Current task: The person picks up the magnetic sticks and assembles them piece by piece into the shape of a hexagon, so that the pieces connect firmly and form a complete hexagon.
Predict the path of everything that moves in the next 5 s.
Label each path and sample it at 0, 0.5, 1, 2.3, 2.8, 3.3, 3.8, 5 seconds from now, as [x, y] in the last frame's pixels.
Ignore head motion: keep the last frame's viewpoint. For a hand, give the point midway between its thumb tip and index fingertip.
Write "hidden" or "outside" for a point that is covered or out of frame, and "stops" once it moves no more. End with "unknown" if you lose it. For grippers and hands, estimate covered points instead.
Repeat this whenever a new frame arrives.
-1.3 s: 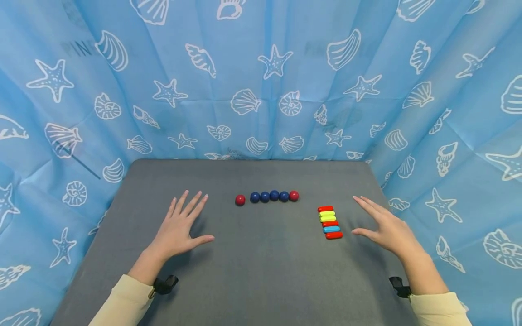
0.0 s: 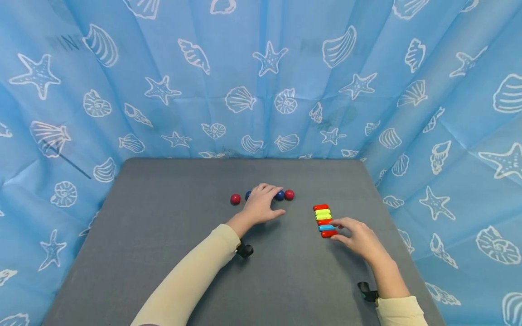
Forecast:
red magnetic ball: [290, 195] [290, 195] hidden [251, 235] [250, 233] [248, 233] [247, 232] [241, 239]
red magnetic stick: [329, 234] [329, 234] [329, 234] [329, 234] [332, 238] [303, 229] [266, 229] [254, 234]
left hand: [289, 199] [300, 195] [300, 196] [259, 235] stops
right hand: [337, 232] [336, 235] [335, 238] [335, 237] [338, 241] [307, 231] [270, 231] [275, 218]

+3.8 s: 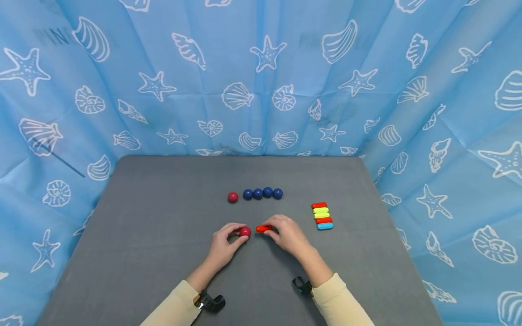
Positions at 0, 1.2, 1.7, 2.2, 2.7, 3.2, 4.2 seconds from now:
red magnetic stick: [264, 228] [252, 233] [248, 232] stops
dark blue magnetic ball: [278, 193] [278, 193] [278, 193] [279, 203] [262, 221] [259, 223] [254, 223]
right hand: [268, 230] [273, 216] [283, 195] [282, 203] [267, 222] [263, 224] [291, 222]

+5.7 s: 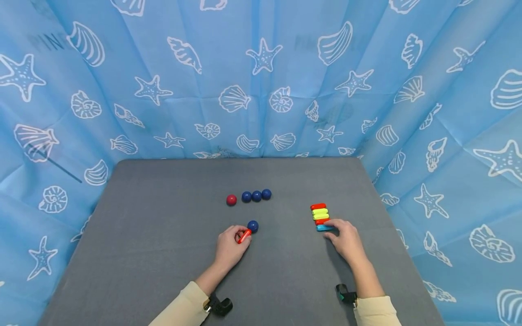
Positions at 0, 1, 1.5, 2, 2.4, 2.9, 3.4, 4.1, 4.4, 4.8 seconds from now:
red magnetic stick: [245, 235] [244, 236] [244, 237] [243, 238] [244, 239] [242, 245] [240, 251] stops
dark blue magnetic ball: [253, 226] [251, 227] [252, 227] [250, 228] [250, 229] [249, 229] [246, 229] stops
light blue magnetic stick: [325, 228] [313, 229] [286, 224] [273, 224] [265, 225] [262, 227] [259, 228] stops
right hand: [330, 231] [317, 232] [291, 226] [278, 224] [270, 225] [268, 227] [265, 228] [262, 227] [266, 219] [276, 202]

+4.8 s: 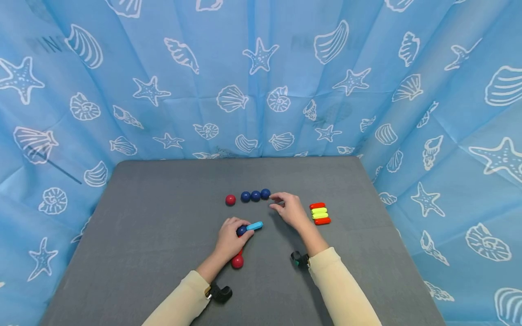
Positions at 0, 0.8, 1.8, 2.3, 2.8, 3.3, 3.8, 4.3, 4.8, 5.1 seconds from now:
red magnetic ball: [237, 262] [240, 260] [240, 262] [245, 266] [247, 270] stops
dark blue magnetic ball: [265, 194] [266, 196] [263, 217] [261, 218] [258, 220] stops
right hand: [275, 202] [269, 195] [266, 217] [265, 219] [265, 220] [281, 219] [302, 221] [320, 224] [331, 225] [331, 228]

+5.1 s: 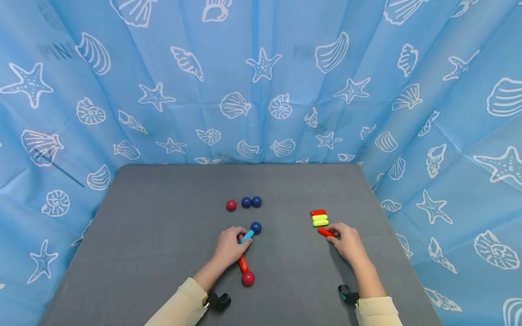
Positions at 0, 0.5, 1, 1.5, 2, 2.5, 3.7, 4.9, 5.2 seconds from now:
red magnetic ball: [248, 279] [248, 279] [249, 281] [253, 281] [250, 283] [259, 283] stops
light blue magnetic stick: [247, 236] [246, 236] [244, 238] [244, 238] [241, 244] [240, 249] [238, 253] stops
dark blue magnetic ball: [256, 227] [254, 227] [253, 228] [250, 229] [248, 229] [244, 229] [241, 233] stops
red magnetic stick: [326, 233] [302, 230] [277, 226] [265, 225] [262, 228] [257, 229] stops
dark blue magnetic ball: [257, 202] [257, 202] [257, 202] [257, 202] [257, 202] [257, 202] [257, 202] [265, 208] [269, 215]
right hand: [332, 235] [309, 232] [283, 228] [271, 226] [268, 228] [264, 229] [267, 202] [269, 208] [273, 215]

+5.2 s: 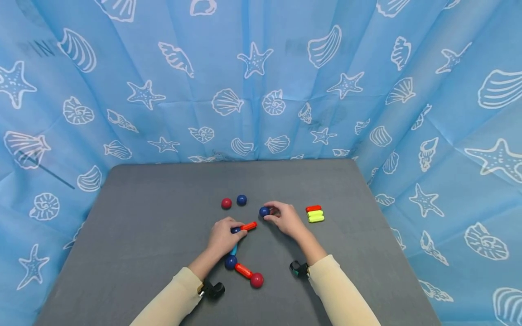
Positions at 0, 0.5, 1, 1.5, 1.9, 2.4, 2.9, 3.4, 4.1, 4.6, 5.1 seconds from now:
red magnetic stick: [243, 270] [244, 271] [249, 274] [249, 275] stops
dark blue magnetic ball: [231, 262] [231, 263] [235, 267] [235, 270] [234, 271] [234, 271] [234, 271] [234, 271] [234, 273] stops
dark blue magnetic ball: [264, 212] [262, 220] [260, 221] [257, 222] [255, 223] [255, 224] [255, 223] [254, 223] [251, 223] stops
yellow magnetic stick: [316, 218] [316, 218] [316, 218] [316, 218] [316, 218] [316, 218] [316, 219] [316, 222] [283, 217] [266, 221] [260, 225]
right hand: [268, 212] [267, 221] [264, 222] [267, 221] [287, 218] [315, 219] [322, 221] [322, 224] [288, 219] [270, 223] [265, 226]

